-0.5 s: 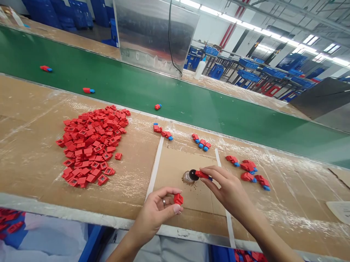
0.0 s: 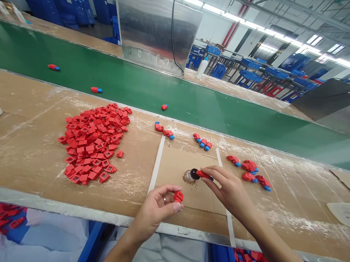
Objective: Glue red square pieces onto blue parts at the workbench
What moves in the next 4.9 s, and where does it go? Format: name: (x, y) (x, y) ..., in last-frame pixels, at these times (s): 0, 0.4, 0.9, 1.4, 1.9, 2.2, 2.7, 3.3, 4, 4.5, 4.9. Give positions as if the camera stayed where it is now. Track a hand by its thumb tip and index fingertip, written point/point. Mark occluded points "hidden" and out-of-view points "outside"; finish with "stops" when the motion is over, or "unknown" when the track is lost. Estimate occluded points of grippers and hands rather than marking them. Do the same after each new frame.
red square piece: (179, 196) (178, 196) (179, 198) (181, 197) (181, 199) (180, 201) (185, 201) (182, 205) (244, 176) stops
red and blue toy part: (204, 175) (206, 172) (206, 172) (195, 192) (190, 198) (188, 202) (194, 201) (188, 207) (252, 179) (249, 182) (249, 182)
red square piece: (120, 154) (120, 154) (120, 154) (120, 154) (120, 154) (120, 154) (120, 154) (120, 154) (120, 154) (127, 159) (133, 163)
red and blue toy part: (165, 108) (165, 108) (165, 108) (165, 108) (165, 108) (165, 108) (165, 108) (165, 108) (165, 108) (209, 111) (224, 121)
left hand: (182, 205)/(182, 190) (181, 205)/(181, 191) (183, 203)/(183, 191) (186, 205)/(185, 193) (185, 207)/(186, 194) (184, 209)/(189, 198) (189, 207)/(188, 192) (185, 210)/(186, 216) (114, 153)/(115, 146) unknown
right hand: (204, 177)/(201, 172) (206, 176)/(204, 169) (206, 176)/(204, 169) (198, 197)/(194, 188) (192, 202)/(189, 196) (192, 206)/(186, 205) (196, 205)/(192, 200) (193, 209)/(187, 213) (250, 179)/(246, 177) (210, 121)/(203, 119) (221, 128)/(221, 130)

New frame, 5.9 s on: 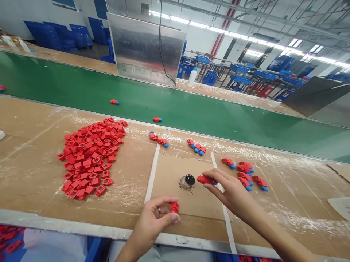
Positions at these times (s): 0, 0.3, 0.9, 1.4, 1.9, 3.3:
red and blue toy part: (206, 180) (194, 179) (187, 182) (185, 179) (186, 179) (169, 210)
right hand: (207, 183)/(203, 176) (201, 182)/(196, 177) (197, 184)/(194, 180) (200, 181)/(196, 175) (201, 180)/(198, 174) (182, 213)/(179, 214)

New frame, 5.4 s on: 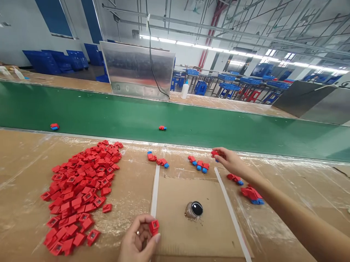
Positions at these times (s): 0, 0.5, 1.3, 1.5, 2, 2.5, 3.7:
red square piece: (154, 227) (173, 235) (175, 238) (175, 238) (174, 237) (175, 241) (176, 248)
red and blue toy part: (215, 154) (214, 208) (208, 215) (208, 214) (206, 213) (207, 213) outside
left hand: (161, 230)/(154, 221) (177, 241)/(173, 227) (180, 246)/(176, 231) (179, 245)/(176, 230) (179, 246)/(176, 230) (179, 250)/(177, 231) (181, 258)/(183, 241)
right hand: (215, 154)/(211, 151) (215, 208)/(208, 201) (210, 214)/(202, 206) (211, 214)/(203, 205) (211, 214)/(203, 205) (211, 212)/(205, 202) (187, 255)/(180, 252)

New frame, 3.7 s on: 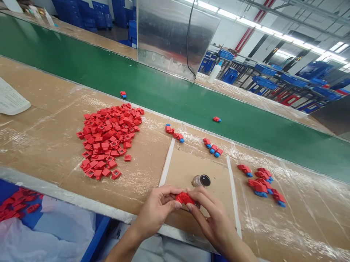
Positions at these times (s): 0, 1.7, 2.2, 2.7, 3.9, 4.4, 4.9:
red and blue toy part: (190, 199) (259, 166) hidden hidden hidden hidden hidden
red square piece: (127, 158) (127, 158) hidden hidden (187, 199) stops
red and blue toy part: (217, 119) (217, 119) (233, 122) (241, 132) (219, 180) (216, 181) (215, 182)
right hand: (190, 204)/(184, 200) (260, 162)/(256, 160) (228, 124)/(230, 121) (234, 135)/(236, 135) (219, 183)/(214, 178) (216, 185)/(211, 181) (216, 185)/(211, 182)

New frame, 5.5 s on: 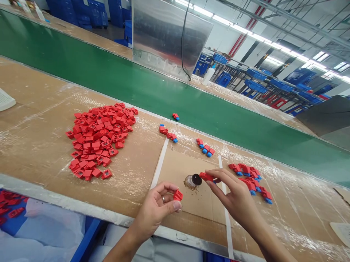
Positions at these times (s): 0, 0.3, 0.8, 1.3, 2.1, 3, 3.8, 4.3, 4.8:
red square piece: (178, 196) (179, 196) (180, 199) (181, 199) (181, 206) (183, 204) (235, 178) hidden hidden
red and blue toy part: (208, 177) (212, 176) (195, 197) (190, 201) (189, 211) (193, 205) (248, 178) hidden hidden
red and blue toy part: (176, 116) (176, 116) (176, 116) (176, 116) (176, 116) (176, 116) (176, 116) (176, 116) (246, 113)
left hand: (182, 202)/(178, 191) (183, 203)/(179, 192) (185, 207)/(182, 195) (185, 207)/(182, 195) (188, 212)/(188, 210) (186, 211)/(189, 209) (136, 188)/(135, 174) unknown
right hand: (211, 180)/(207, 175) (213, 181)/(211, 175) (198, 202)/(195, 195) (193, 205)/(190, 199) (192, 212)/(187, 213) (196, 213)/(191, 208) (244, 181)/(240, 177) (229, 133)/(229, 132) (223, 137)/(223, 138)

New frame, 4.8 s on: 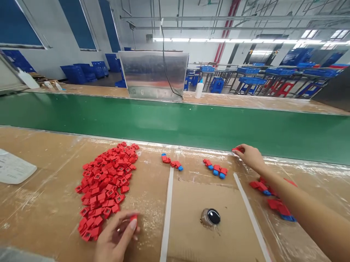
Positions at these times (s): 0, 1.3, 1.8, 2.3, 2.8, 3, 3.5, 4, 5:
red square piece: (133, 218) (176, 237) (202, 258) (200, 257) (200, 253) (201, 254) (202, 255) (200, 250) (201, 252)
red and blue toy part: (238, 150) (237, 227) (227, 227) (226, 228) (228, 225) (226, 229) (226, 223) (222, 232) (218, 250)
left hand: (138, 223)/(137, 216) (180, 242)/(179, 219) outside/(210, 245) outside/(201, 246) outside/(202, 243) outside/(202, 244) outside/(205, 246) (205, 260)/(200, 240) outside/(202, 243)
right hand: (234, 150)/(236, 151) (234, 220)/(228, 213) (227, 220)/(220, 212) (228, 221)/(221, 214) (234, 218)/(225, 206) (232, 218)/(224, 208) (231, 213)/(226, 206) (229, 223)/(224, 214) (231, 238)/(223, 224)

